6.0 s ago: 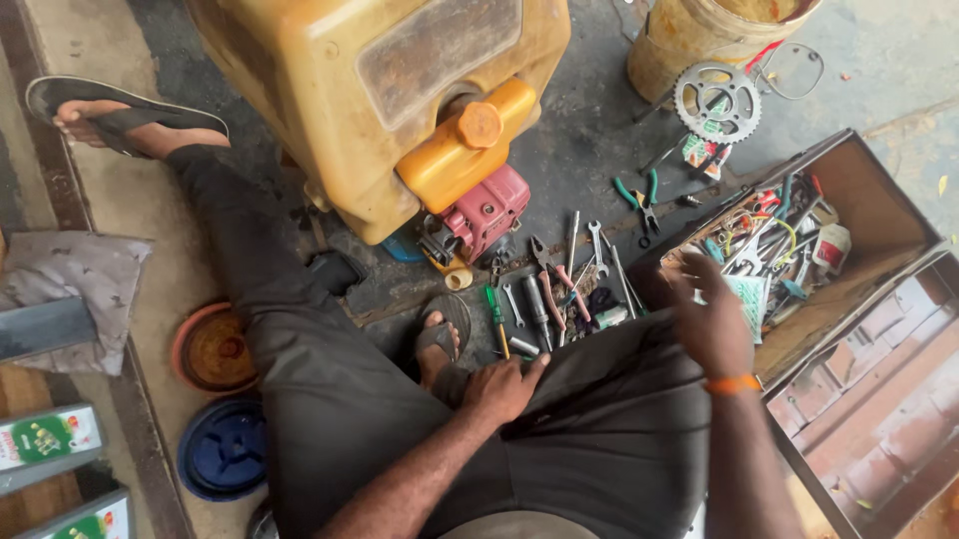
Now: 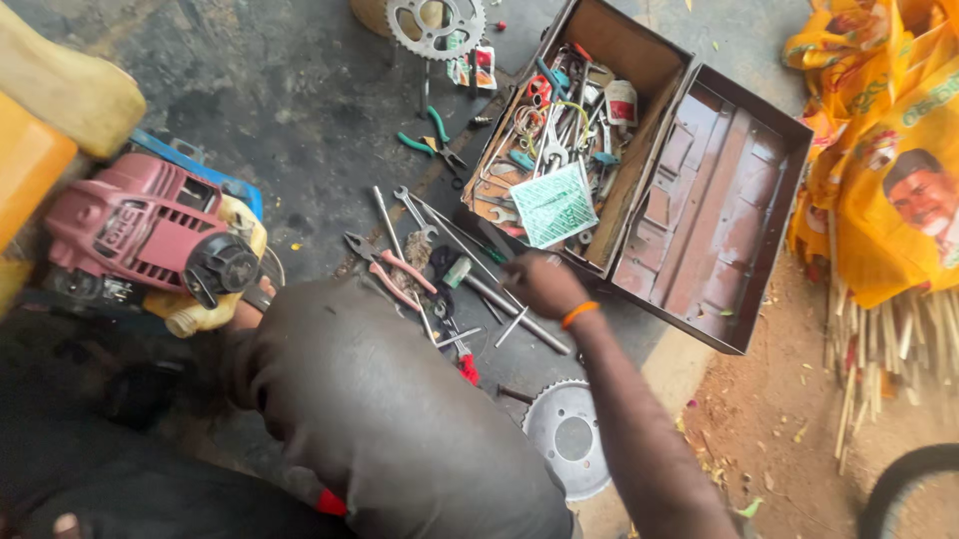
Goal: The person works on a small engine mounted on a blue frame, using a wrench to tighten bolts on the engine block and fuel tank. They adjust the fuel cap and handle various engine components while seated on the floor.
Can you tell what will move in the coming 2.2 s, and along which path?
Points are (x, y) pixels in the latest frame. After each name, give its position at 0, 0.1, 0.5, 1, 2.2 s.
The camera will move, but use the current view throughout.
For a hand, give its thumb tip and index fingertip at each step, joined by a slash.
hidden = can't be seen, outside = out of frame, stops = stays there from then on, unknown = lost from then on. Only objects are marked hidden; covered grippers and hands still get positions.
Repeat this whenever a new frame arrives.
right hand: (499, 287)/(502, 271) (487, 311)/(491, 296) (482, 312)/(484, 294) (452, 313)/(456, 311) (533, 259)/(523, 249)

